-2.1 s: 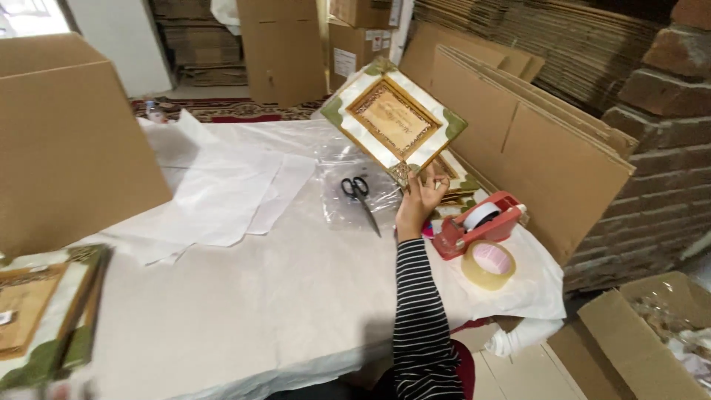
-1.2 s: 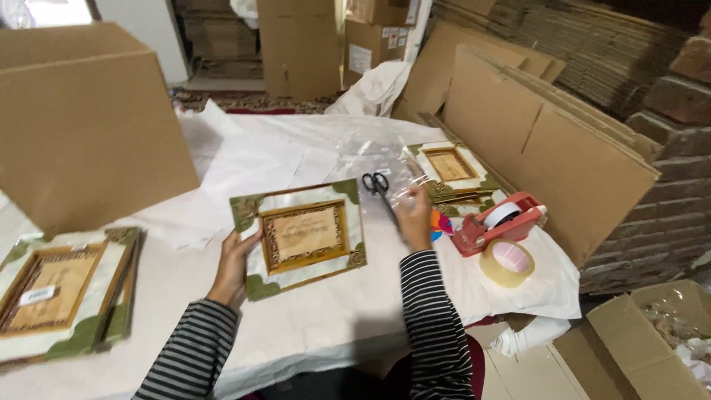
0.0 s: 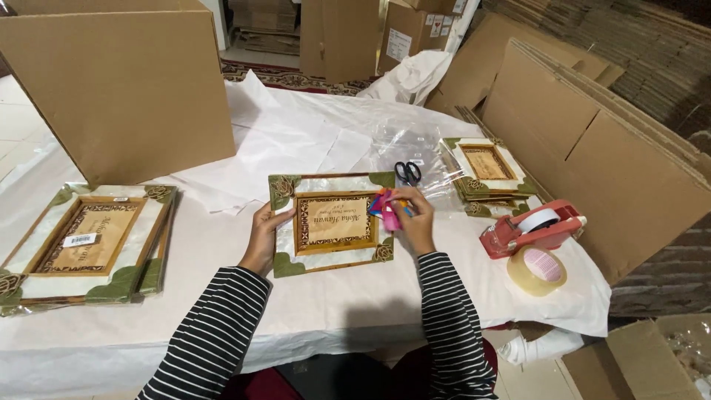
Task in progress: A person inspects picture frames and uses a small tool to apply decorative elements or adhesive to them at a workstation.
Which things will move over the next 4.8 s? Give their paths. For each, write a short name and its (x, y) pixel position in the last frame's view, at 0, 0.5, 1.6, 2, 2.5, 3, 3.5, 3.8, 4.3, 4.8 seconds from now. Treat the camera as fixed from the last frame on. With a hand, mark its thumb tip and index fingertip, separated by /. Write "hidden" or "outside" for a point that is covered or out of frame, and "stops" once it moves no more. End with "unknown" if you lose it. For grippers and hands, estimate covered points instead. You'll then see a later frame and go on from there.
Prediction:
green and white picture frame: (333, 222) (333, 221) (334, 222) (376, 174) (342, 191) (322, 195) (325, 216) (331, 228) (325, 231) (338, 239)
small multicolored cloth: (388, 209) (385, 218) (385, 222) (417, 204) (398, 206) (398, 208) (409, 233) (388, 230) (376, 232) (380, 232)
left hand: (303, 212)/(301, 195) (302, 209)/(302, 194) (301, 203)/(298, 199) (294, 219)/(310, 192) (334, 227)/(336, 227) (307, 204)/(296, 189) (315, 196)/(296, 199) (325, 206)/(305, 207) (307, 206)/(293, 209) (325, 222)/(323, 208)
right hand: (389, 199)/(391, 196) (375, 218)/(381, 209) (378, 215)/(383, 198) (426, 194)/(420, 192) (396, 194)/(395, 187) (393, 193)/(394, 195) (406, 203)/(409, 193) (380, 225)/(392, 204) (361, 227)/(362, 219) (367, 214)/(376, 232)

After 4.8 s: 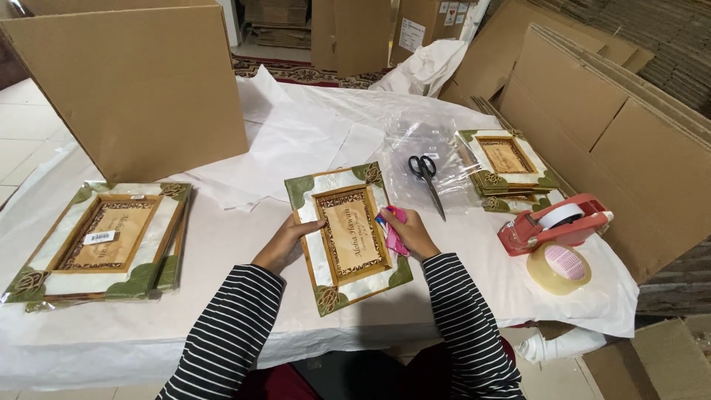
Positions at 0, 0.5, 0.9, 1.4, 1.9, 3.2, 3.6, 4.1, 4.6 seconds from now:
green and white picture frame: (350, 234) (341, 235) (348, 239) (345, 238) (341, 237) (337, 236) (335, 236) (343, 202) (346, 187)
small multicolored cloth: (392, 228) (394, 244) (399, 224) (392, 225) (387, 222) (367, 194) (363, 188) (398, 179) (406, 181)
left hand: (336, 218)/(334, 203) (323, 199)/(324, 210) (331, 205)/(331, 211) (329, 202)/(322, 208) (324, 204)/(322, 208) (320, 201)/(319, 209) (322, 200)/(317, 212) (257, 194)/(305, 183) (300, 215)/(295, 197)
right hand: (379, 210)/(388, 227) (370, 250)/(379, 239) (387, 203)/(394, 213) (384, 210)/(386, 209) (372, 225)/(378, 211) (352, 189)/(361, 181) (353, 183)/(359, 175) (398, 170)/(412, 163) (414, 179)/(425, 175)

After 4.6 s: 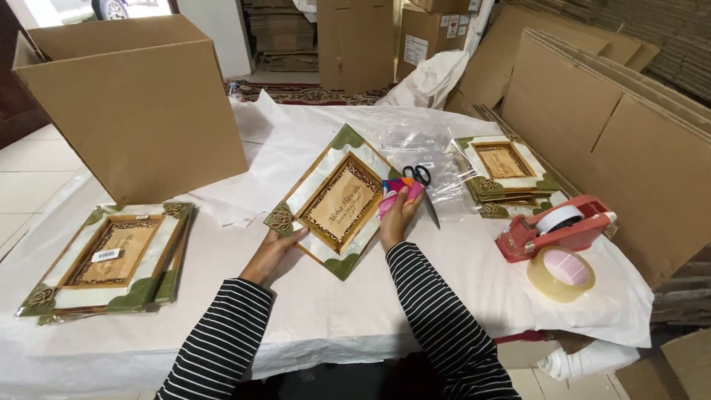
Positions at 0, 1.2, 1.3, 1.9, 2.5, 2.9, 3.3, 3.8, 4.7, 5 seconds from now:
green and white picture frame: (339, 202) (316, 225) (315, 226) (316, 225) (318, 225) stops
small multicolored cloth: (398, 193) (363, 210) (365, 222) (366, 217) (363, 215) (365, 223) (369, 214) (391, 200) (358, 218) (350, 211)
left hand: (296, 231)/(291, 214) (285, 206)/(272, 213) (286, 206)/(272, 214) (289, 208)/(273, 211) stops
right hand: (405, 191)/(417, 187) (350, 217)/(358, 207) (350, 230)/(354, 221) (351, 218)/(359, 206) (346, 209)/(355, 205) (351, 224)/(356, 205) (356, 200)/(361, 205) (400, 179)/(394, 194) (356, 209)/(346, 207) (347, 214)/(329, 203)

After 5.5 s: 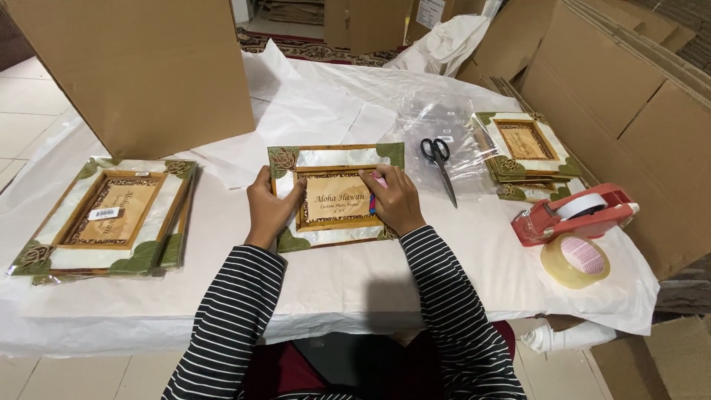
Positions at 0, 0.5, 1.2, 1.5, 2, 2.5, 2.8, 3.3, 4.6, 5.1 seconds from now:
small multicolored cloth: (375, 191) (372, 189) (374, 194) (377, 194) (381, 190) (384, 191) (385, 191) (387, 191) (405, 175) (402, 178)
left hand: (305, 180)/(290, 176) (305, 180)/(290, 176) (306, 180)/(290, 178) (305, 181)/(290, 177) (306, 189)/(291, 178) (300, 197)/(293, 178) (300, 195)/(294, 176) (301, 192)/(293, 177) (312, 187)/(294, 175) (309, 185)/(291, 175)
right hand: (375, 183)/(362, 175) (368, 184)/(350, 173) (375, 184)/(358, 173) (383, 182)/(368, 174) (386, 181)/(385, 177) (375, 176)/(409, 158) (375, 175)/(408, 160) (379, 176)/(401, 174) (408, 163)/(405, 171) (386, 174)/(399, 176)

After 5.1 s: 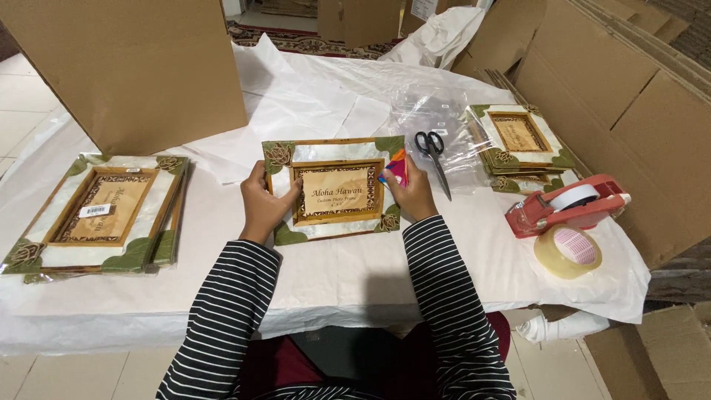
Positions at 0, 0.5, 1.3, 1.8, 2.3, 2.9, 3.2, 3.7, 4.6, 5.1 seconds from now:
small multicolored cloth: (396, 170) (397, 170) (402, 165) (431, 163) (413, 163) (427, 172) (400, 174) (398, 175) (407, 164) (391, 166)
right hand: (379, 166)/(392, 169) (370, 165)/(389, 171) (383, 162)/(392, 168) (438, 161)/(423, 150) (400, 155)/(398, 159) (431, 175)/(429, 160) (396, 175)/(408, 174) (393, 178)/(399, 177) (397, 161)/(407, 159) (388, 164)/(391, 161)

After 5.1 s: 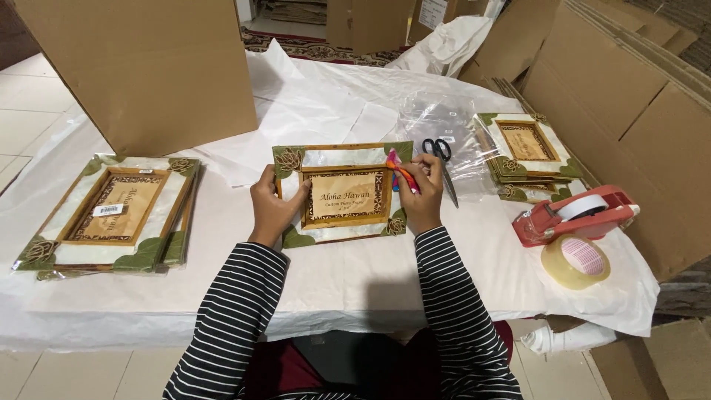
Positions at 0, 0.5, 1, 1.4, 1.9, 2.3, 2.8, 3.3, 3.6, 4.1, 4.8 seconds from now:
small multicolored cloth: (401, 172) (409, 174) (393, 187) (394, 193) (394, 192) (397, 180) (396, 193) (401, 181) (389, 193) (386, 203) (394, 164)
left hand: (311, 181)/(295, 173) (299, 176)/(291, 176) (289, 172)/(290, 178) stops
right hand: (398, 170)/(401, 167) (406, 168)/(411, 169) (386, 187)/(391, 182) (388, 192)/(392, 189) (388, 192)/(394, 189) (393, 178)/(398, 173) (392, 196)/(394, 194) (392, 181)/(394, 171) (382, 197)/(379, 186) (385, 206)/(379, 201) (388, 164)/(387, 155)

